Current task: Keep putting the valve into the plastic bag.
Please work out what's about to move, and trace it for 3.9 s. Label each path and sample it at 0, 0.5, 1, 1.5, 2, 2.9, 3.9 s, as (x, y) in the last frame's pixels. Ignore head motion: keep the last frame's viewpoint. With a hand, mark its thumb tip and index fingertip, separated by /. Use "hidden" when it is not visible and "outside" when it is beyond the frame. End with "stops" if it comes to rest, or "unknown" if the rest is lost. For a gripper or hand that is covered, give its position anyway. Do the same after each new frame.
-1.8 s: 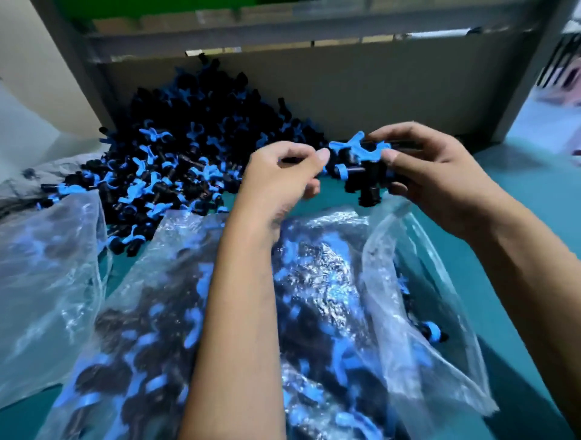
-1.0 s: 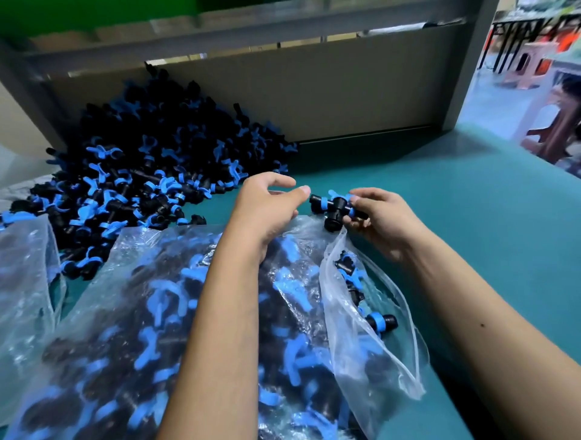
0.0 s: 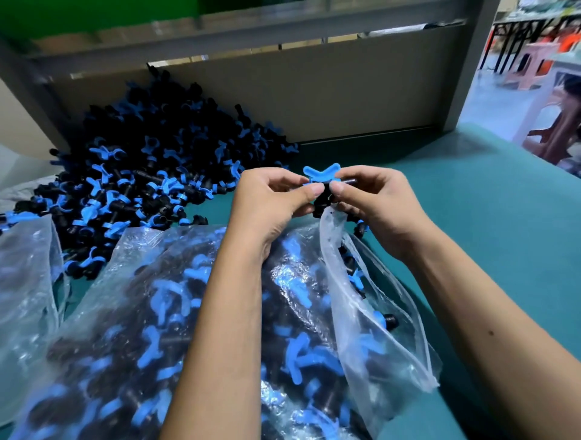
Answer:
clear zip bag filled with valves: (236, 331) (254, 320) (255, 322) (253, 321) (255, 330) (252, 327) (249, 328)
black valve with blue handle: (324, 189) (402, 186) (389, 208) hidden hidden hidden hidden
black valve with blue handle: (360, 228) hidden hidden hidden (369, 219) (364, 192) (334, 176)
left hand: (320, 192)/(314, 188) (304, 205)/(349, 180) (328, 199)/(339, 199) (344, 194)/(350, 179) (319, 228)/(360, 224) (340, 188)/(340, 186) (324, 183)/(318, 173)
right hand: (332, 189)/(330, 182) (378, 176)/(360, 161) (368, 200)/(356, 208) (327, 209)/(321, 202) (347, 235)/(349, 212) (366, 135)/(364, 174) (344, 180)/(350, 162)

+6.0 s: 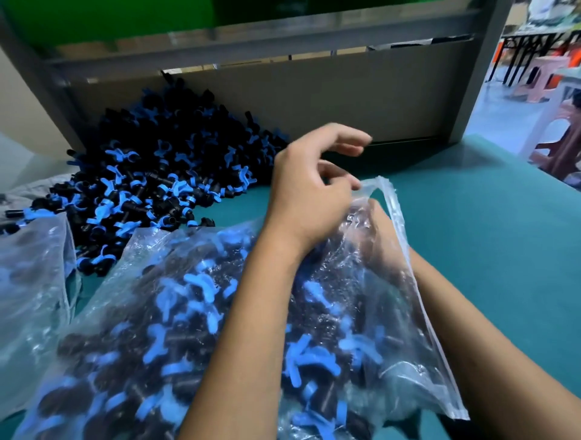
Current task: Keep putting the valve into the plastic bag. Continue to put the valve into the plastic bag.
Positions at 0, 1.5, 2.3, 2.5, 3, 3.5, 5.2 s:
black valve with blue handle: hidden (227, 149) (330, 186) (336, 194) (332, 194) (354, 177) hidden
left hand: (327, 185)/(366, 147) (183, 182)/(191, 178) (323, 187)/(317, 182) (329, 196)/(325, 190) (325, 199)/(321, 187) (324, 170)/(320, 179) (329, 187)/(362, 165)
right hand: (329, 218)/(340, 222) (238, 138)/(234, 131) (346, 185)/(341, 188) (343, 184)/(338, 202) (336, 187)/(336, 201) (358, 189)/(352, 164) (333, 217)/(350, 236)

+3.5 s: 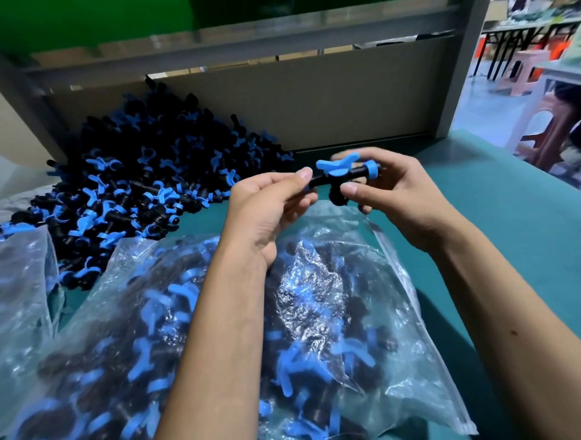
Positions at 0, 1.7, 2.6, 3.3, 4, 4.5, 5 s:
black valve with blue handle: hidden hidden hidden (190, 208) (320, 196) (314, 191) (307, 193)
left hand: (308, 172)/(305, 180) (313, 189)/(345, 165) (130, 231)/(148, 216) (116, 232)/(114, 222) (301, 206)/(309, 181) (289, 199)/(276, 188) (294, 200)/(287, 191)
right hand: (343, 189)/(337, 164) (319, 220)/(336, 239) (169, 214)/(171, 214) (191, 207)/(184, 201) (332, 184)/(339, 185) (340, 184)/(342, 177) (335, 184)/(337, 177)

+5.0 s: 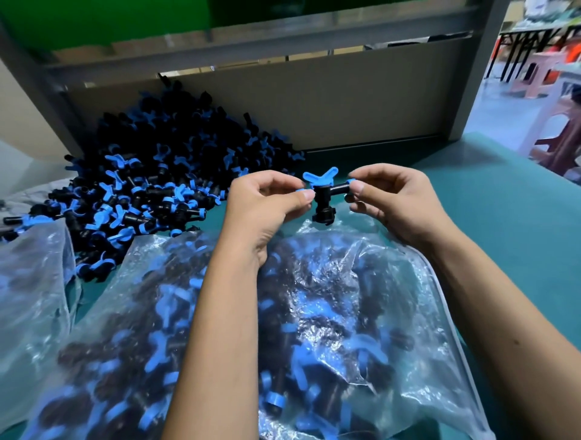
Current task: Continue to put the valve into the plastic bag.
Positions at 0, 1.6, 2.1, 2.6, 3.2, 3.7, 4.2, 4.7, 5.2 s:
clear zip bag filled with valves: (259, 336) (249, 321) (236, 319) (241, 329) (246, 332) stops
black valve with blue handle: hidden hidden hidden hidden hidden hidden hidden (186, 177) (319, 190)
left hand: (309, 200)/(303, 191) (330, 180)/(346, 182) (344, 183)/(363, 184) (327, 188)/(341, 191) (239, 201)/(260, 188) (119, 250)/(130, 249) (110, 255)/(123, 242) (150, 205)/(145, 194) (306, 186)/(302, 185)

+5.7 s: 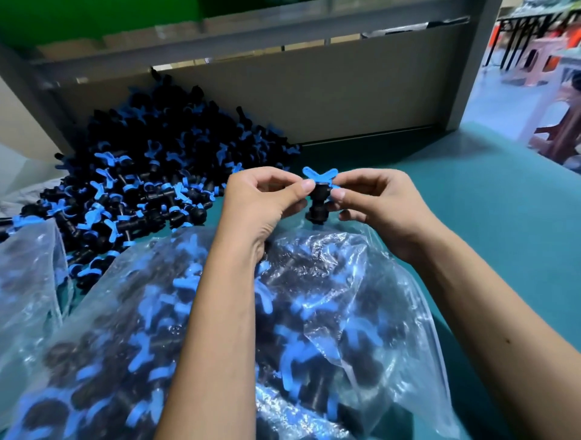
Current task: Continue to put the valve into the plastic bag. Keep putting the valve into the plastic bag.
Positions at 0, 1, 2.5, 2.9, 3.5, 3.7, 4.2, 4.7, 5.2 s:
black valve with blue handle: (320, 192) (357, 170) hidden hidden hidden hidden hidden hidden hidden
black valve with blue handle: hidden hidden hidden hidden hidden hidden hidden (239, 178) (343, 186)
black valve with blue handle: hidden hidden hidden hidden hidden hidden hidden (222, 199) (324, 206)
left hand: (310, 187)/(304, 185) (335, 158)/(335, 172) (333, 182)/(354, 180) (292, 201)/(313, 191) (161, 225)/(178, 223) (131, 243)/(146, 243) (119, 249)/(128, 245) (137, 216)/(149, 205) (277, 186)/(284, 186)
right hand: (332, 195)/(331, 187) (348, 182)/(346, 177) unknown

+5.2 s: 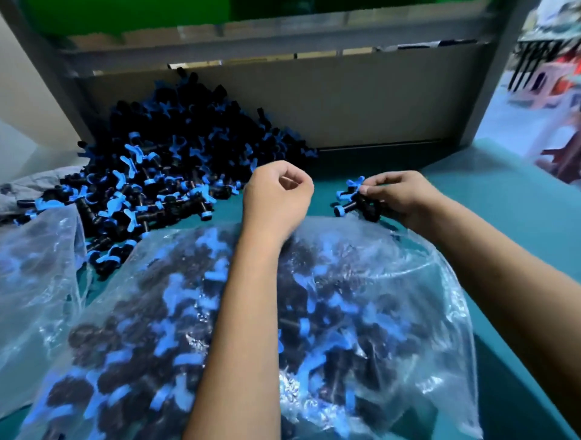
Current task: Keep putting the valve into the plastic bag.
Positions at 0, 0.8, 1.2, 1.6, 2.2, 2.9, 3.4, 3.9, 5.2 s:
black valve with blue handle: (363, 191) (363, 186) (354, 184) (356, 185) (401, 164) hidden hidden hidden hidden
black valve with blue handle: (354, 208) (383, 205) (408, 203) (408, 203) (408, 203) (408, 203) (408, 203) (408, 203) (404, 213)
left hand: (303, 187)/(310, 187) (347, 192)/(344, 186) (329, 187)/(323, 182) (334, 184)/(326, 179) (391, 158)/(378, 181) (342, 177)/(365, 182) (333, 174)/(358, 172) (345, 175)/(363, 172) (327, 203)/(349, 199)
right hand: (359, 193)/(361, 191) (379, 183)/(374, 174) (381, 179)/(378, 175) (369, 187)/(370, 181) (388, 168)/(382, 157) (391, 266)/(396, 268) (368, 272)/(357, 266) (325, 305)/(339, 306) (413, 207)/(409, 204)

